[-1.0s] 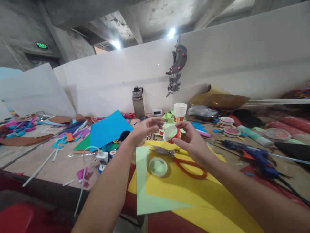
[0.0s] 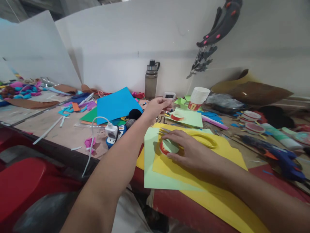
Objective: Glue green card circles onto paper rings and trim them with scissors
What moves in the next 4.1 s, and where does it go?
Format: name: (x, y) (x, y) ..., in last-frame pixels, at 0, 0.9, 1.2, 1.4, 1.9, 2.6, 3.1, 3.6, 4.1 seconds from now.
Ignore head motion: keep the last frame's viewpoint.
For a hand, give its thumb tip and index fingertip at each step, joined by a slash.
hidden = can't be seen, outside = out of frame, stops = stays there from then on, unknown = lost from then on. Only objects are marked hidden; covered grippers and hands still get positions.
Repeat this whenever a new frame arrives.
red paper ring with green circle: (170, 146) (174, 145) (195, 117) (201, 112) (201, 107) (199, 111) stops
white paper ring with green circle: (166, 148) (166, 148) (188, 119) (193, 114) (193, 107) (189, 111) (189, 109) (189, 109) (188, 105)
left hand: (172, 99)/(172, 103) (177, 100)/(175, 106) (183, 97)/(182, 107) (194, 98)/(201, 112) (202, 109)/(205, 102) (196, 108)/(200, 108) (195, 103)/(199, 103) (196, 104)/(201, 104) (203, 109)/(204, 102)
right hand: (168, 153)/(161, 137) (171, 148)/(163, 134) (193, 118)/(191, 108) (197, 115)/(197, 102) (199, 113)/(199, 100) (194, 116)/(194, 101) (194, 116)/(196, 98) (194, 117)/(197, 100) (200, 110)/(201, 102)

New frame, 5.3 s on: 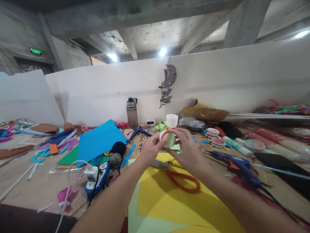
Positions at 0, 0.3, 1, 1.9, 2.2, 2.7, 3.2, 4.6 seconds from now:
red paper ring with green circle: (169, 139) (169, 138) (169, 137) (170, 137) (163, 133) (164, 137) (169, 136) (155, 176)
white paper ring with green circle: (162, 136) (162, 137) (165, 136) (166, 137) (165, 137) (164, 137) (163, 137) (148, 134)
left hand: (170, 139)/(172, 133) (162, 134)/(167, 127) (166, 139)/(168, 127) (170, 145)/(166, 129) (161, 133)/(165, 132) (156, 131)/(164, 131) (157, 132)/(167, 133) (145, 129)/(152, 130)
right hand: (167, 146)/(168, 130) (168, 145)/(169, 130) (169, 142)/(170, 130) (166, 144)/(170, 133) (165, 143)/(171, 136) (165, 146)/(170, 132) (167, 141)/(168, 133) (159, 167)/(158, 159)

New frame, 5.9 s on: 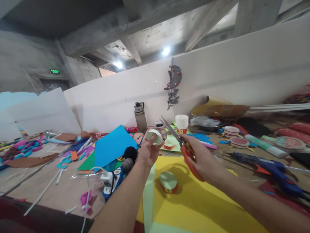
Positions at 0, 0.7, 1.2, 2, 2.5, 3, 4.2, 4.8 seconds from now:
scissors with red and yellow handles: (183, 145) (181, 152) stops
left hand: (156, 134)/(153, 131) (163, 137)/(161, 134) (164, 137)/(162, 133) (162, 137)/(159, 134) (161, 136)/(157, 134) (163, 139)/(160, 134) (164, 140)/(161, 136) (163, 141)/(158, 135)
right hand: (184, 153)/(176, 135) (175, 155)/(173, 143) (176, 155)/(173, 143) (177, 155)/(174, 143) (178, 154)/(174, 143) (177, 155)/(174, 143) (179, 156)/(174, 143) (181, 157)/(175, 144)

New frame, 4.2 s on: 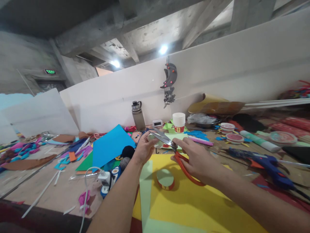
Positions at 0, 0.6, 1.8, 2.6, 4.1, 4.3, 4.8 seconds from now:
left hand: (160, 138)/(158, 134) (159, 139)/(154, 133) (160, 139)/(155, 134) (163, 144)/(160, 140) (164, 145)/(163, 141) stops

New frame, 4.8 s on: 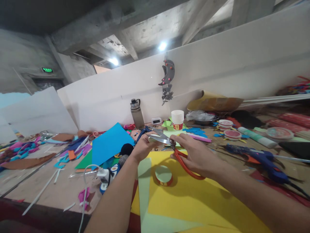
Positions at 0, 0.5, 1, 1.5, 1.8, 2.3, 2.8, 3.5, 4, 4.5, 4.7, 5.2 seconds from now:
white paper ring with green circle: (153, 138) (153, 138) (152, 135) (152, 136) (153, 137) (153, 137) (151, 131) (149, 131) (156, 135) (149, 132) stops
scissors with red and yellow handles: (176, 146) (176, 147) (179, 144) (176, 146) (176, 146) (176, 147) (179, 143) (181, 143) (184, 137) (178, 148) (177, 149) (175, 152)
left hand: (162, 143)/(161, 139) (160, 142)/(159, 138) (158, 140)/(155, 135) (159, 139)/(156, 137) (161, 143)/(158, 138) (160, 141)/(159, 137) (154, 131)/(151, 130) (152, 131)/(148, 131) (157, 135)/(155, 132) (151, 132)/(148, 130) (148, 131)/(146, 127) (150, 133)/(150, 126)
right hand: (171, 154)/(168, 138) (172, 153)/(169, 139) (173, 148)/(170, 136) (171, 153)/(168, 139) (172, 152)/(169, 138) (173, 152)/(170, 139) (174, 145)/(175, 141) (177, 143)/(174, 142) (175, 142)/(173, 132) (170, 151)/(173, 152) (168, 154)/(175, 157) (168, 157)/(174, 160)

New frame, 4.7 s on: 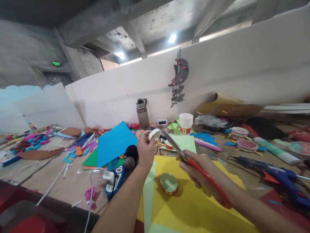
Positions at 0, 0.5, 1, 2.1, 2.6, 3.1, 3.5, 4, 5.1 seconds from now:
left hand: (155, 136)/(152, 131) (157, 138)/(157, 130) stops

